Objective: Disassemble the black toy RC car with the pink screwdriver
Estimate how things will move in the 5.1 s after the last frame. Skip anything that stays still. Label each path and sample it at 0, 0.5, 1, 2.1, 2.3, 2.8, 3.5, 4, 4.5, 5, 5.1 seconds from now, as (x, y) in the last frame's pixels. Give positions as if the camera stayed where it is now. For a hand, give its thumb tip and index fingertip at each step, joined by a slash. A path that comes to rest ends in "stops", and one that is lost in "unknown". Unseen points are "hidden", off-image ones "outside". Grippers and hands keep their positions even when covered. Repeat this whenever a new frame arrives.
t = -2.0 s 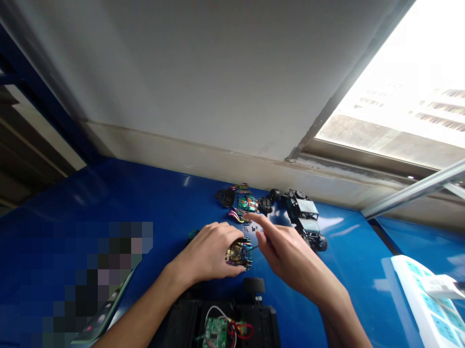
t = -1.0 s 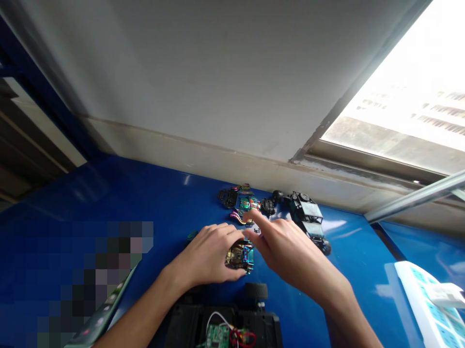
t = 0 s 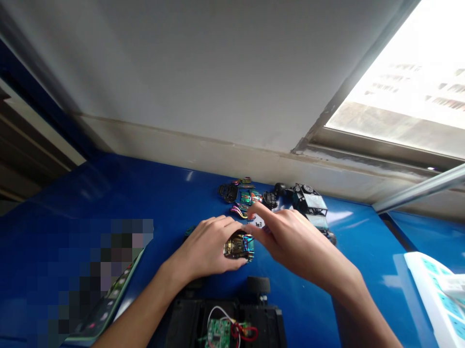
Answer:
left hand: (244, 260)/(244, 237) (243, 261)/(250, 244) stops
right hand: (253, 226)/(249, 219) (258, 226)/(255, 224) (258, 227)/(256, 228) (259, 231)/(249, 222) (256, 223)/(254, 219) (255, 224)/(255, 223) (256, 226)/(252, 217) (258, 223)/(250, 215) (264, 224)/(250, 215) stops

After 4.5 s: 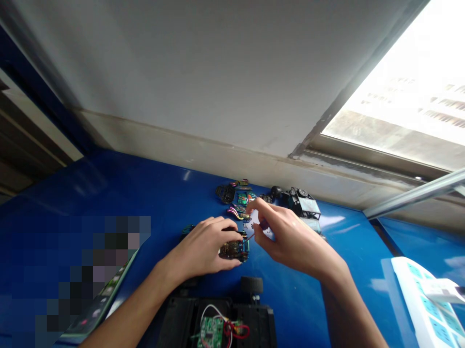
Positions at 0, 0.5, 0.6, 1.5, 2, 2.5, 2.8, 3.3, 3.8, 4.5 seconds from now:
pink screwdriver: (262, 227) (262, 228) (262, 227) (264, 229) (276, 222) (275, 219) (276, 216) (273, 216) (261, 220) (261, 220)
black and blue toy car body shell: (218, 246) (218, 247) (218, 247) (218, 247) (219, 250) (218, 252) (215, 253) (215, 253) (214, 254) (205, 235)
small toy car bumper: (246, 248) (246, 248) (246, 249) (246, 250) (253, 257) stops
left hand: (237, 262)/(243, 244) (236, 264)/(243, 246) (237, 263)/(242, 246) (238, 263)/(244, 243) (241, 276)/(245, 244) (247, 242)/(250, 228) (245, 230)/(244, 231) (237, 234)/(236, 238) (234, 235)/(236, 237) (222, 220)/(222, 223)
right hand: (259, 225)/(247, 216) (261, 229)/(248, 222) (261, 228)/(247, 220) (261, 227)/(251, 225) (273, 222)/(264, 219) (272, 218)/(266, 218) (273, 218)/(269, 220) (271, 216)/(267, 217) (259, 221)/(255, 222) (258, 221)/(252, 223)

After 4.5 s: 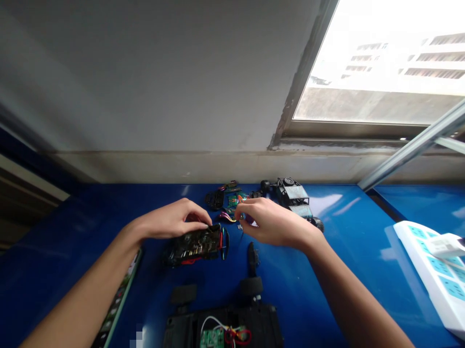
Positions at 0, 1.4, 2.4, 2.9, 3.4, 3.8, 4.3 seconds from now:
pink screwdriver: (247, 219) (255, 205) (259, 204) (262, 205) (279, 214) (281, 212) (298, 200)
black and blue toy car body shell: (198, 246) (211, 261) stops
small toy car bumper: (252, 257) (252, 257) (252, 257) (252, 257) (252, 257) (254, 256) (267, 250)
left hand: (209, 228)/(212, 231) (230, 231)/(229, 233) (229, 227)/(228, 233) (232, 227)/(232, 232) (244, 239)/(254, 240) (247, 246)/(259, 247) (256, 245)/(258, 245)
right hand: (243, 221)/(239, 224) (248, 205)/(240, 206) (254, 205)/(246, 206) (260, 207)/(250, 207) (273, 216)/(265, 216) (276, 214)/(266, 211) (289, 202)/(281, 202)

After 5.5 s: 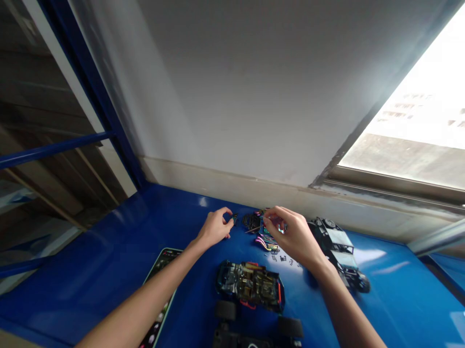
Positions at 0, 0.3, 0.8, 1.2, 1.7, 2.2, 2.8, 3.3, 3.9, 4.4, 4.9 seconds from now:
pink screwdriver: (274, 222) (278, 222) (281, 220) (287, 223) (311, 235) (352, 221) (307, 234) (306, 235) (312, 236) (314, 237) (318, 239)
black and blue toy car body shell: (250, 285) (250, 285) (250, 285) (250, 285) (251, 287) (270, 266) (248, 279) (252, 277) (251, 273) stops
small toy car bumper: (231, 219) (235, 220) (241, 221) (247, 222) stops
right hand: (267, 220)/(266, 223) (269, 219)/(268, 222) (274, 217)/(272, 219) (278, 223)/(275, 221) (293, 233)/(298, 237) (333, 215)/(335, 215) (289, 233)/(293, 238) (290, 235)/(293, 239) (297, 238)/(300, 243) stops

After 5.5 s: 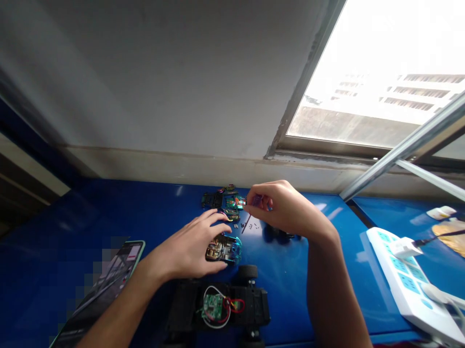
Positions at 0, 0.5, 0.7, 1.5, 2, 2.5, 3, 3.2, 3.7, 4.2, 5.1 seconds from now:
pink screwdriver: (261, 204) (245, 216) (246, 220) (248, 227) (244, 225) (241, 226) (239, 232) (249, 234) stops
left hand: (223, 268)/(233, 235) (222, 258)/(230, 234) (224, 253)/(233, 231) (227, 257)/(236, 238) (231, 259)/(233, 238) (232, 257)/(234, 237) (231, 260)/(232, 242) (231, 263)/(234, 244) stops
right hand: (250, 208)/(251, 212) (235, 218)/(237, 223) (237, 223)/(240, 227) (237, 229)/(240, 231) (237, 228)/(239, 214) (234, 229)/(236, 220) (240, 234)/(231, 230) (239, 229)/(245, 235) (240, 234)/(233, 223) (241, 234)/(236, 226) (242, 234)/(239, 231)

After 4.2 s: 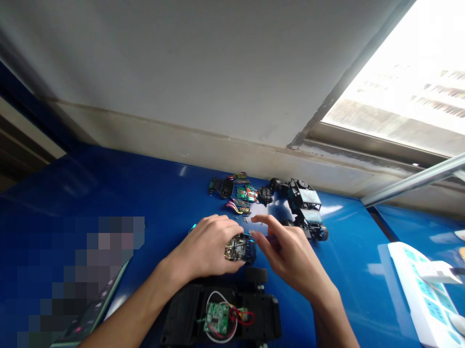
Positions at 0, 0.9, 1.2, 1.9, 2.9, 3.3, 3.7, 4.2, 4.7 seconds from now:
pink screwdriver: (267, 240) (269, 239) (269, 239) (270, 238) (269, 238) (271, 238) (273, 234) (272, 237) (283, 234)
left hand: (241, 262)/(243, 243) (241, 262)/(244, 243) (241, 262)/(242, 244) (240, 262)/(243, 243) (241, 262)/(242, 245) (241, 261)/(244, 241) (241, 261)/(244, 242) (239, 261)/(244, 241) (242, 267)/(249, 231)
right hand: (258, 234)/(251, 223) (259, 235)/(254, 230) (261, 240)/(252, 223) (259, 234)/(254, 228) (258, 239)/(256, 228) (258, 239)/(254, 224) (259, 233)/(256, 228) (261, 238)/(256, 222) (265, 227)/(263, 224)

